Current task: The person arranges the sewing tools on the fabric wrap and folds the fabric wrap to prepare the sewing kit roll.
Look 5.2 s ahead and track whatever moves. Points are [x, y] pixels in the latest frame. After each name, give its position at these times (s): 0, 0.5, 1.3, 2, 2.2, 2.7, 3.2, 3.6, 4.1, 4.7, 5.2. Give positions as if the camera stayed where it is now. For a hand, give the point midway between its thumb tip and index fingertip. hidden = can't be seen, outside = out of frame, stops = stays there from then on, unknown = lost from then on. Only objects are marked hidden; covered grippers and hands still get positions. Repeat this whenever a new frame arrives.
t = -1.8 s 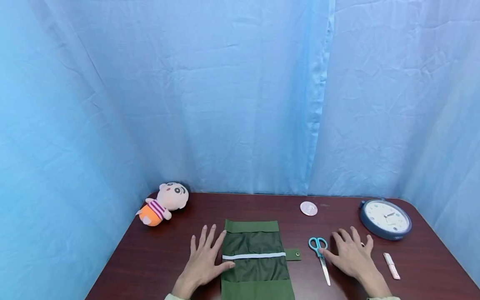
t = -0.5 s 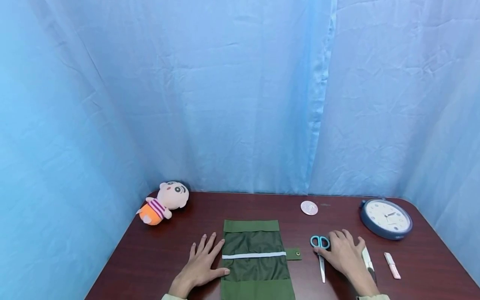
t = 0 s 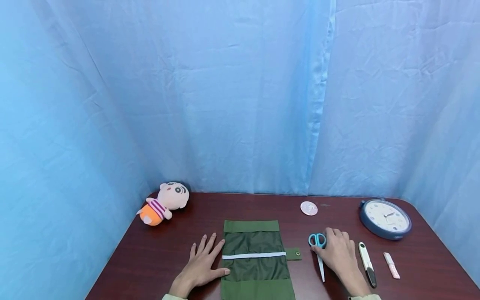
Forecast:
blue-handled scissors: [319, 253] [318, 251] [310, 243] [291, 238] [286, 236] [273, 234] [260, 232] [254, 230] [247, 229] [242, 239] [242, 244]
right hand: [321, 241] [316, 236] [312, 229] [295, 223] [291, 223] [278, 221] [265, 219] [260, 217] [254, 217] [247, 225] [246, 231]

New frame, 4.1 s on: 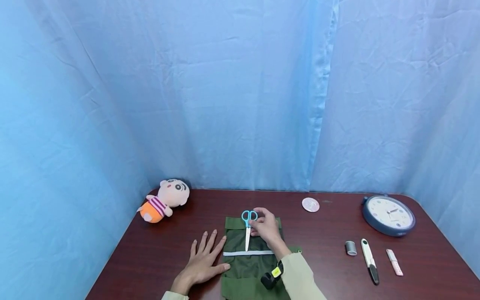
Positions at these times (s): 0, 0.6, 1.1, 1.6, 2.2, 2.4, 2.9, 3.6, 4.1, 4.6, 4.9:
blue-handled scissors: [248, 227] [243, 236] [243, 242] [243, 248] [242, 252] stops
right hand: [255, 214] [248, 222] [247, 228] [247, 234] [246, 240] [246, 242] [246, 242] [256, 232] [283, 227] [308, 224] [329, 224]

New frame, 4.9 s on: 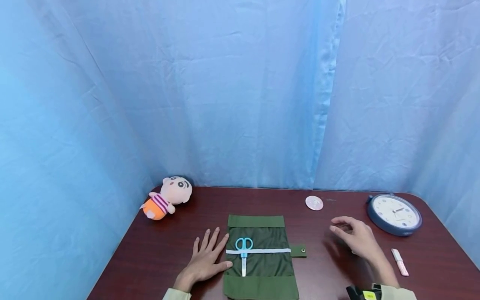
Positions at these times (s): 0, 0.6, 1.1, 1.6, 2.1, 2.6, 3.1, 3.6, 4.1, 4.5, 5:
gray thread spool: [355, 247] [355, 247] [355, 247] [354, 246] [353, 246] [352, 248] [345, 243] [340, 239] [330, 235] [307, 234] [290, 233]
right hand: [333, 223] [359, 227] [360, 235] [356, 243] [354, 244] [355, 244] [348, 239] [342, 234] [331, 228] [311, 228] [294, 227]

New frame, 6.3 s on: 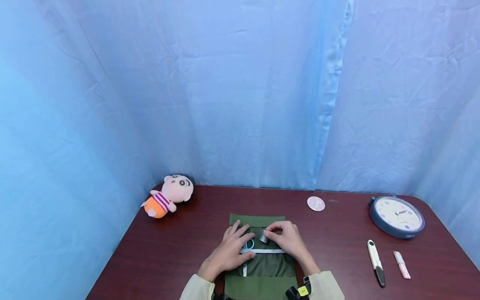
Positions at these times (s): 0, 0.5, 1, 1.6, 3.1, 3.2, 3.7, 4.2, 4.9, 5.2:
gray thread spool: [264, 237] [261, 242] [260, 244] stops
right hand: [267, 231] [263, 238] stops

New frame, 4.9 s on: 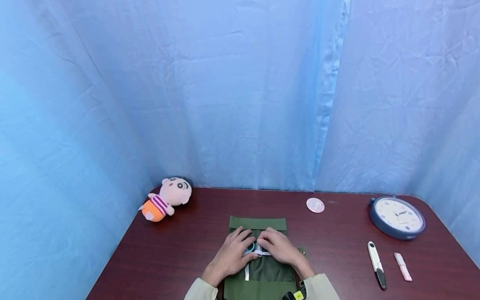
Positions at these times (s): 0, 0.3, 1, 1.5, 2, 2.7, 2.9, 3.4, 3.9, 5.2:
right hand: [261, 241] [262, 242] [261, 242] [262, 243] [261, 244] [261, 246] [261, 245] [263, 236] [273, 229] [342, 244]

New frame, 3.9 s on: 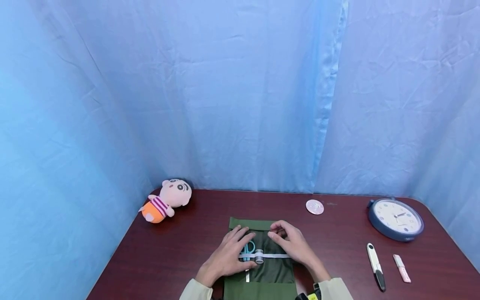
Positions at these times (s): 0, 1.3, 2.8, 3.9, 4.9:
left hand: [259, 246] [245, 253] [242, 253] unknown
right hand: [273, 230] [341, 245] [380, 273] [384, 281] [396, 267]

